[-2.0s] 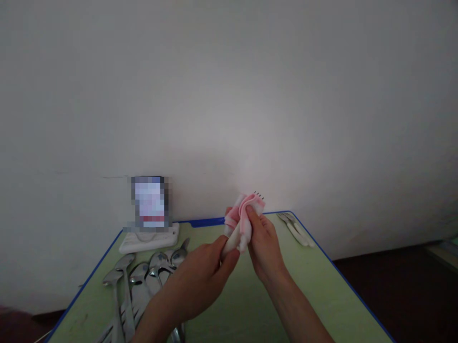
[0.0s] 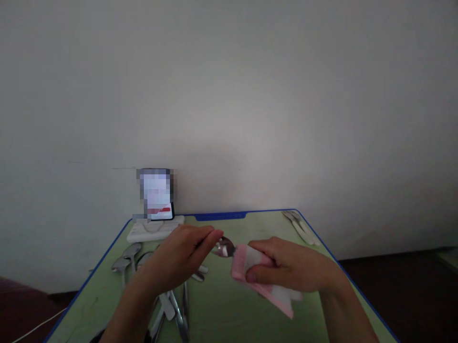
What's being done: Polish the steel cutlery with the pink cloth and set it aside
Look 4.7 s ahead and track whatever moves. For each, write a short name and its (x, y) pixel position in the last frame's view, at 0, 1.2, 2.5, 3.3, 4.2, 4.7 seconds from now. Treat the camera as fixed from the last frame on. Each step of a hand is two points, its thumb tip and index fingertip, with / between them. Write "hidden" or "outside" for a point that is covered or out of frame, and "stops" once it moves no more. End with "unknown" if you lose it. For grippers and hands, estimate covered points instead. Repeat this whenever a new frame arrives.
pink and white cloth: (259, 276) (269, 281) (244, 275) (261, 283) (266, 279) (223, 280)
white-handled steel fork: (242, 257) (246, 264) (220, 235) (279, 235) (290, 227) (287, 227)
left hand: (225, 233)/(215, 255) (232, 243)/(214, 269) (203, 230)/(187, 250) (259, 287)/(267, 273) (265, 295)/(270, 266) (200, 272)/(202, 251)
right hand: (250, 273)/(257, 275) (246, 281)/(254, 277) (241, 260)/(240, 239) (291, 249)/(283, 233) (290, 241)/(288, 225) (226, 269)/(225, 256)

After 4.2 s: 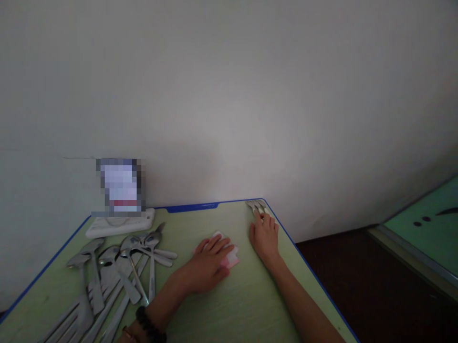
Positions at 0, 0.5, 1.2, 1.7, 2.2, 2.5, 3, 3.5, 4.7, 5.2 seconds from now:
pink and white cloth: (226, 253) (186, 258) (175, 279) (175, 279) (175, 279) (175, 279) (175, 279) (174, 285) (206, 195) (213, 188)
long steel spoon: (152, 264) (152, 264) (152, 264) (158, 259) (165, 244) (158, 248) (145, 240) (152, 233) (167, 217) (179, 211)
left hand: (227, 269)/(234, 246) (167, 255)/(170, 238) (99, 276)/(103, 259) (96, 273)/(101, 263) (139, 239)/(135, 252) (157, 228)/(151, 239) (153, 230)/(152, 247) (163, 215)/(162, 233) (176, 205)/(173, 223) (187, 206)/(185, 222)
right hand: (253, 224)/(253, 210) (194, 252)/(194, 241) (147, 277)/(148, 256) (155, 262)/(165, 260) (162, 251)/(166, 260) (156, 253)/(159, 252) (190, 262)/(189, 246) (171, 317)/(176, 268) (219, 189)/(217, 191) (221, 184)/(223, 185)

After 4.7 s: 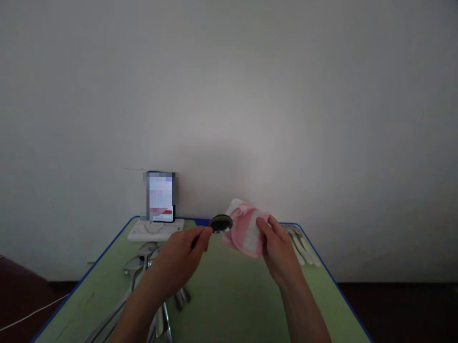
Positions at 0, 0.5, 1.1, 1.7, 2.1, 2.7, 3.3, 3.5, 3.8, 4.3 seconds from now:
pink and white cloth: (245, 228) (257, 224) (245, 236) (270, 216) (269, 210) (255, 216) (253, 253) (252, 273) (258, 306) (254, 235)
long steel spoon: (200, 240) (213, 237) (219, 245) (238, 239) (227, 223) (244, 226) (223, 262) (226, 275) (230, 295) (221, 250)
left hand: (211, 230)/(206, 249) (222, 235)/(219, 252) (229, 245)/(228, 258) (225, 250)/(220, 266) (218, 237)/(216, 251) (231, 250)/(234, 256) (212, 265)/(196, 289) (217, 272)/(190, 299) (222, 284)/(191, 310) (216, 250)/(201, 272)
right hand: (257, 217)/(253, 217) (262, 214)/(262, 213) (242, 233)/(237, 222) (279, 206)/(266, 215) (283, 202)/(266, 196) (258, 209)/(253, 208) (253, 254)/(246, 252) (256, 276)/(250, 276) (261, 300)/(262, 306) (250, 233)/(247, 237)

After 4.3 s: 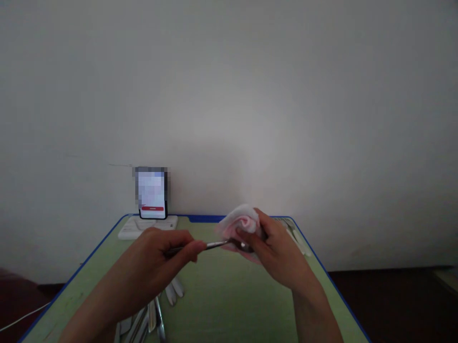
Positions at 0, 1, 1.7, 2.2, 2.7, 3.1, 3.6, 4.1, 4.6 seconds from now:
pink and white cloth: (240, 227) (236, 216) (223, 263) (262, 202) (234, 215) (236, 230) (252, 205) (243, 211) (253, 213)
long steel spoon: (211, 245) (227, 217) (206, 266) (225, 225) (224, 217) (209, 246) (221, 230) (237, 216) (239, 222)
left hand: (204, 245)/(190, 267) (219, 227)/(212, 244) (198, 258)/(171, 280) (218, 226)/(210, 247) (216, 225)/(205, 245) (202, 244)/(183, 270) (215, 231)/(203, 252) (230, 227)/(222, 247) (233, 237)/(229, 251)
right hand: (240, 226)/(237, 231) (243, 204)/(234, 208) (228, 262)/(230, 265) (260, 203)/(254, 201) (238, 204)/(232, 206) (236, 234)/(232, 230) (252, 207)/(248, 208) (253, 198)/(243, 204) (259, 195)/(251, 192)

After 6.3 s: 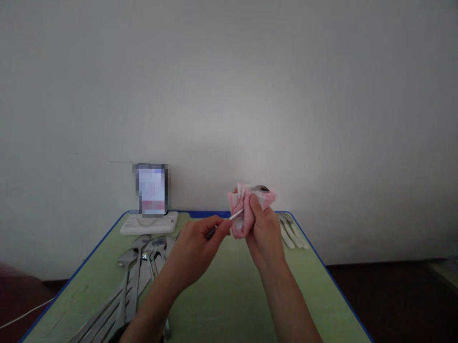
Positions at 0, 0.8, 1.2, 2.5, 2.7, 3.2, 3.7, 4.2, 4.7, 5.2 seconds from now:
pink and white cloth: (248, 208) (249, 221) (254, 207) (243, 234) (234, 244) (232, 249) (233, 265) (230, 247) (233, 250) (240, 249)
long steel spoon: (237, 213) (217, 234) (232, 223) (242, 262) (241, 274) (235, 257) (239, 271) (229, 248) (230, 255) (210, 237)
left hand: (231, 222)/(228, 238) (212, 236)/(197, 256) (228, 235)/(217, 254) (221, 252)/(217, 249) (224, 247)/(212, 250) (203, 224)/(196, 239) (213, 245)/(201, 265) (203, 225)/(186, 252) (206, 229)/(192, 256) (170, 211)/(167, 237)
right hand: (252, 193)/(243, 197) (243, 215)/(239, 223) (257, 191)/(245, 192) (233, 239)/(229, 235) (224, 249)/(222, 247) (221, 252)/(223, 254) (223, 272)/(224, 271) (222, 255)/(226, 253) (225, 258)/(229, 259) (229, 256)/(232, 255)

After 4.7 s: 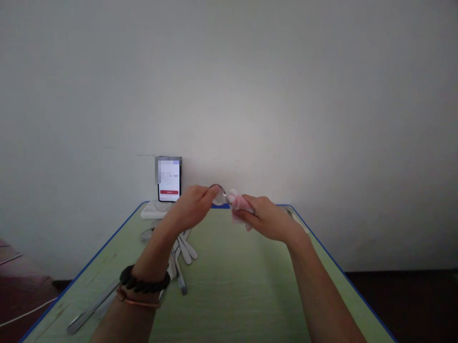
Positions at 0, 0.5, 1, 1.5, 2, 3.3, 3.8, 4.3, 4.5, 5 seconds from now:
pink and white cloth: (241, 208) (246, 203) (237, 213) (228, 213) (227, 198) (228, 219) (241, 219) (228, 228) (232, 222) (235, 217)
long steel spoon: (239, 209) (224, 192) (214, 199) (219, 205) (210, 199) (219, 206) (201, 199) (218, 209) (214, 203) (214, 201)
left hand: (221, 187)/(210, 208) (197, 169)/(193, 191) (173, 158)/(183, 172) (191, 164)/(188, 177) (173, 167)/(171, 179) (201, 163)/(199, 179) (161, 167)/(154, 182) (198, 157)/(192, 186) (183, 160)/(179, 184) (182, 163)/(180, 179)
right hand: (235, 211)/(238, 216) (238, 206)/(240, 210) (229, 217)/(233, 226) (220, 216)/(223, 224) (223, 202)/(227, 189) (218, 208)/(224, 217) (233, 211)/(240, 220) (218, 213)/(225, 224) (225, 211)/(232, 223) (226, 210)/(231, 216)

